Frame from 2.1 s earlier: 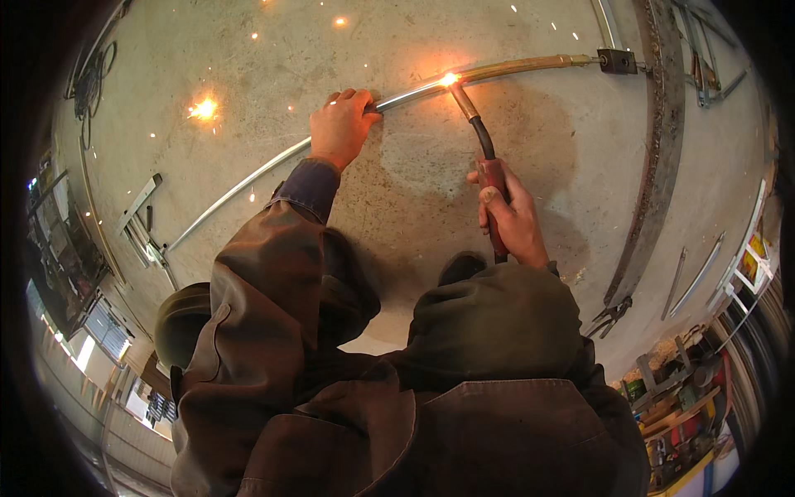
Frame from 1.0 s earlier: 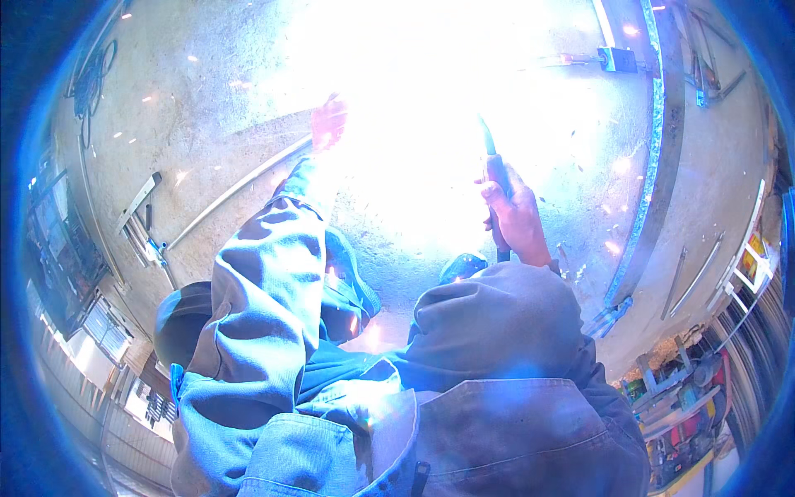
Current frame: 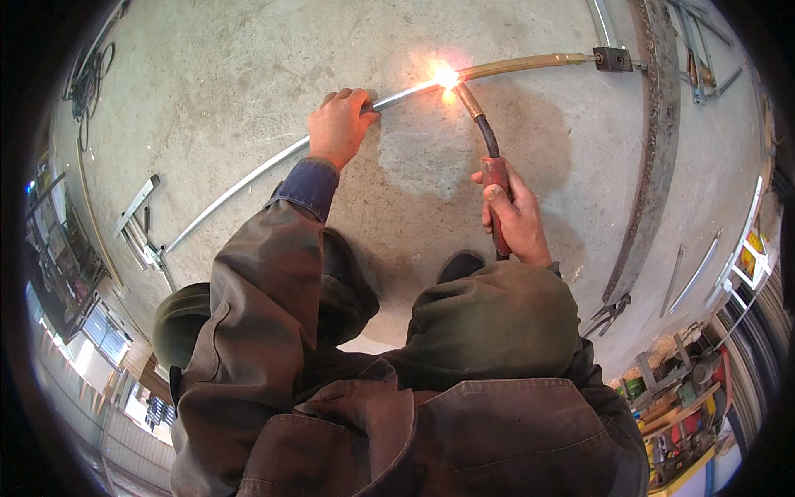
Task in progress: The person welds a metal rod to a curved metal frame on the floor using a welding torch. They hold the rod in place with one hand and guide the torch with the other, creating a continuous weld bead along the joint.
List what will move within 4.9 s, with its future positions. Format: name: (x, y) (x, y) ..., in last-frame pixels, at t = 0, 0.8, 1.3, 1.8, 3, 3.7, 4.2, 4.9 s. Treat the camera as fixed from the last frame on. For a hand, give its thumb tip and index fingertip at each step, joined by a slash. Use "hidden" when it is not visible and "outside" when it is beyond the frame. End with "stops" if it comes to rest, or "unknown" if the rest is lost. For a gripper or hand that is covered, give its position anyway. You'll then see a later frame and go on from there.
right hand: (486, 181)/(486, 162) (487, 187)/(481, 175) (492, 185)/(484, 178) (497, 193)/(487, 180) (493, 194)/(486, 179) (489, 189)/(483, 176) (483, 186)/(479, 169) (478, 185)/(475, 168)

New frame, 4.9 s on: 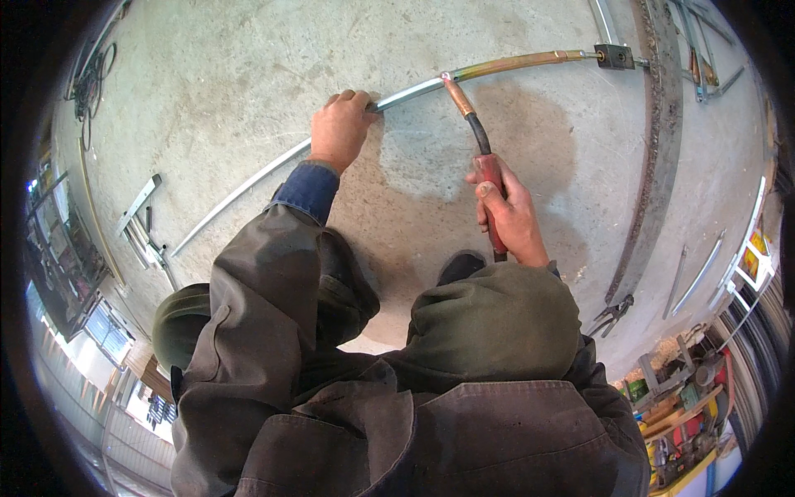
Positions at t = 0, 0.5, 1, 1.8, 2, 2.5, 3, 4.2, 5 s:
right hand: (478, 184)/(476, 167) (479, 180)/(478, 159) (482, 180)/(477, 164) (480, 178)/(475, 169) (483, 179)/(479, 169) (480, 179)/(478, 159) (494, 178)/(485, 162) (488, 175)/(476, 170) (481, 174)/(476, 157)

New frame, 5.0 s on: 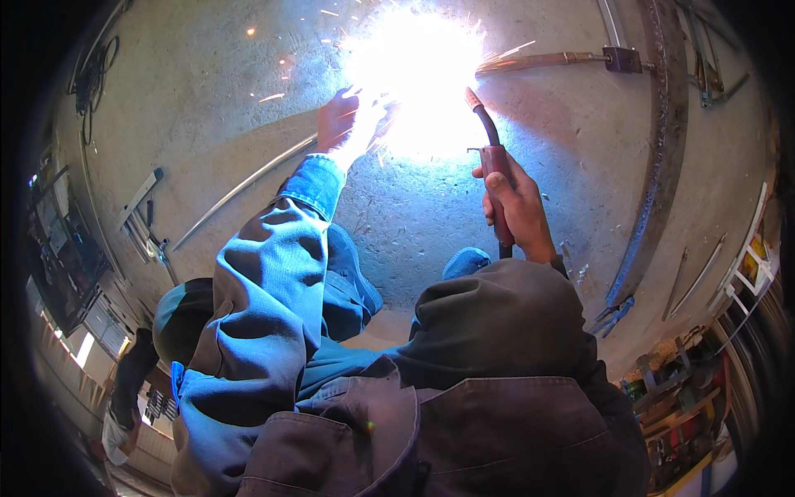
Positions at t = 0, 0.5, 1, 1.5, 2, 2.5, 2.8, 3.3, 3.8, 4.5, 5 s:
welding torch with red handle: (494, 160) (515, 166) (514, 173) (505, 174) stops
right hand: (490, 173)/(483, 156) (511, 177)/(502, 156) (510, 186)/(500, 167) (500, 187)/(488, 176) (501, 181)/(489, 169) (497, 182)/(488, 174) (493, 181)/(487, 170) (488, 182)/(482, 173) (487, 176)/(482, 170) (488, 178)/(485, 162) (493, 182)/(489, 164)

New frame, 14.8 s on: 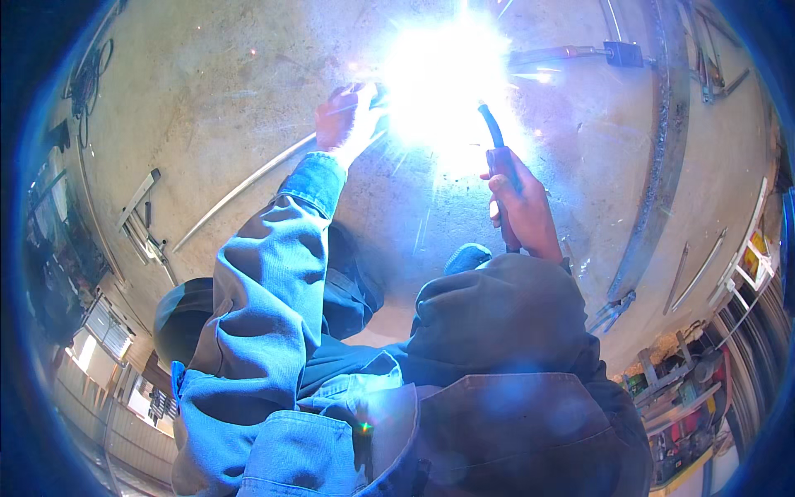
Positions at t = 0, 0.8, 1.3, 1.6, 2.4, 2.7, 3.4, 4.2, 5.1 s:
welding torch with red handle: (499, 160) (502, 165) (501, 161) (500, 161) (502, 160) (509, 163) (542, 161) (544, 155) (551, 150)
long silver metal rod with brass-colored end: (388, 98) (389, 98) (389, 98) (389, 97) (390, 96) (394, 95) (364, 113) stops
white cigarette with yellow filter: hidden hidden hidden hidden hidden hidden (71, 210) (174, 270) (620, 409)
left hand: (382, 104)/(376, 91) (385, 109)/(373, 101) (386, 109)/(373, 101) (385, 109)/(373, 100) (385, 104)/(382, 97) (386, 106)/(377, 98) (264, 129)/(282, 135) (110, 362)/(146, 224) outside/(617, 431)
right hand: (494, 178)/(492, 153) (495, 179)/(488, 167) (493, 175)/(486, 172) (491, 173)/(486, 170) (492, 177)/(492, 153) (501, 180)/(499, 153) (531, 172)/(528, 143) (535, 168)/(536, 142) (547, 163)/(545, 142)

